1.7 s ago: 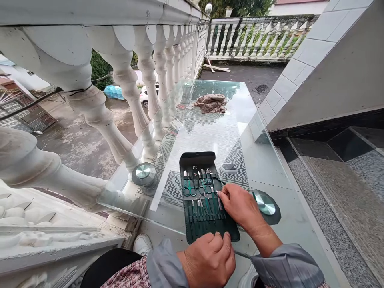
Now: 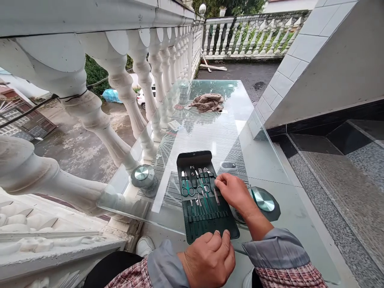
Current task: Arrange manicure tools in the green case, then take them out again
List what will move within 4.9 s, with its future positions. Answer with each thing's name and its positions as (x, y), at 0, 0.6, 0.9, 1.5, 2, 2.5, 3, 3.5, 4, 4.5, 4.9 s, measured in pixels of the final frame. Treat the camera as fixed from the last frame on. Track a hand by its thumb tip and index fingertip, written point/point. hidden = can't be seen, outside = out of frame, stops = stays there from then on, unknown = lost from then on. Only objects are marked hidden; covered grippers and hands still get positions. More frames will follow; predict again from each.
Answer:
green-handled metal nail file: (217, 197) (217, 200) (222, 182) (257, 203) (250, 198) (250, 198) hidden hidden hidden hidden hidden
thin green manicure pick: (217, 206) (217, 206) (217, 206) (217, 206) (217, 202) (213, 203) (234, 188) (249, 201) hidden hidden hidden
green cuticle pusher: (214, 203) (214, 203) (214, 203) (214, 203) (214, 203) (214, 203) (214, 203) (214, 203) (221, 194) (254, 186) (253, 200)
right hand: (218, 181)/(217, 186) (214, 192)/(217, 197) (222, 173)/(226, 178) (253, 189)/(254, 188) (218, 193)/(218, 199) (214, 193)/(217, 200) (234, 174)/(237, 181) (245, 188)/(248, 192) (224, 194)/(226, 197) (255, 187)/(254, 186) (251, 194)/(250, 193)

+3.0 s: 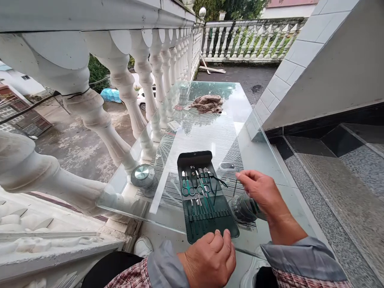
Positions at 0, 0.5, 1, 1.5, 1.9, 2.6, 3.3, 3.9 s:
thin green manicure pick: (235, 187) (249, 200) hidden hidden hidden (252, 201) stops
green cuticle pusher: (215, 194) (215, 194) (224, 192) (255, 185) (253, 199) (249, 202) stops
green steel-tipped manicure tool: (208, 206) (208, 206) (208, 206) (208, 206) (208, 206) (209, 206) (208, 199) (216, 194)
right hand: (235, 174)/(238, 181) (245, 188)/(248, 192) (224, 194)/(227, 197) (256, 187)/(254, 186) (251, 194)/(250, 193) (212, 197)/(214, 202) (208, 195)/(211, 201) (215, 180)/(218, 185)

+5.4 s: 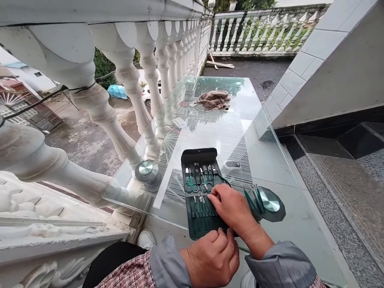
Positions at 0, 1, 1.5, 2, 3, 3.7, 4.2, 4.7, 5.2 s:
dark green tweezers: (211, 203) (208, 191) (244, 192) (246, 199) (247, 203) (247, 203) hidden hidden hidden
slim green manicure tool: (204, 205) (204, 205) (204, 205) (204, 205) (201, 206) (199, 203) (255, 199) hidden hidden
left hand: (235, 261)/(239, 244) (234, 260)/(240, 244) (233, 259)/(239, 244) (236, 262)/(238, 245) (235, 265)/(236, 248) (233, 265)/(235, 248) (233, 264)/(239, 244) (236, 264)/(238, 245) (235, 265)/(235, 256)
right hand: (212, 194)/(214, 198) (213, 192)/(214, 196) (248, 196)/(248, 199) (247, 199)/(243, 198) (201, 196)/(206, 203) (199, 190)/(202, 198) (252, 189)/(253, 192) (228, 197)/(226, 199) (199, 199)/(202, 203)

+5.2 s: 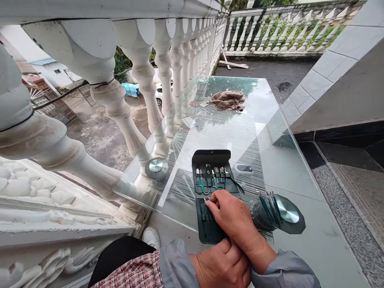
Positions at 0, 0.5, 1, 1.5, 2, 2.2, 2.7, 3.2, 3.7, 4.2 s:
thin green manicure pick: (209, 210) (210, 207) (231, 187) (266, 207) hidden hidden hidden hidden hidden hidden
slim steel-tipped manicure pick: hidden hidden (212, 189) (212, 189) (212, 189) (207, 190) (252, 183) (273, 205) hidden hidden
left hand: (247, 274)/(248, 264) (248, 275)/(248, 260) (247, 274)/(251, 253) (247, 272)/(254, 253) (248, 276)/(253, 256) (246, 274)/(249, 258) (245, 273)/(252, 253) (248, 272)/(254, 252) (251, 279)/(252, 255) (245, 278)/(248, 263)
right hand: (209, 201)/(213, 205) (213, 199)/(213, 206) (233, 176)/(235, 181) (263, 195)/(266, 204) (219, 192)/(213, 193) (212, 192)/(207, 196) (256, 182)/(247, 181) (281, 207)/(266, 203) (228, 206)/(223, 209) (214, 202)/(217, 208)

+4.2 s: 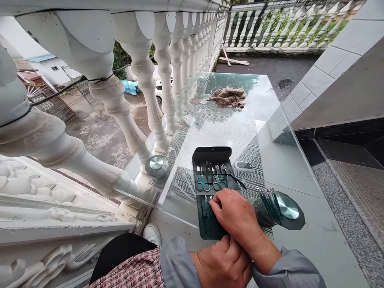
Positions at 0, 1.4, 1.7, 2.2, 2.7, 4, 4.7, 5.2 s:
green cuticle knife: (212, 205) (212, 205) (214, 202) (215, 201) (214, 202) (219, 195) (219, 193) (252, 194)
right hand: (215, 199)/(217, 205) (216, 204)/(219, 203) (214, 194)/(219, 198) (216, 200)/(214, 199) (215, 201)/(217, 204) (222, 194)/(223, 198) (228, 195)/(227, 201) (264, 200)/(260, 199)

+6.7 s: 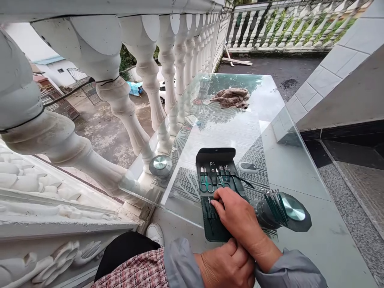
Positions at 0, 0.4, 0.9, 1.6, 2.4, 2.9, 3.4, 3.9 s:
left hand: (251, 276)/(250, 268) (252, 275)/(250, 267) (251, 276)/(251, 264) (253, 276)/(251, 259) (252, 276)/(251, 259) (254, 277)/(250, 257) (256, 277)/(252, 256) (257, 275)/(252, 253)
right hand: (215, 201)/(217, 203) (214, 201)/(216, 201) (214, 198)/(219, 198) (223, 198)/(219, 200) (216, 199)/(215, 206) (214, 200)/(215, 209) (215, 202)/(218, 212) (219, 198)/(222, 204)

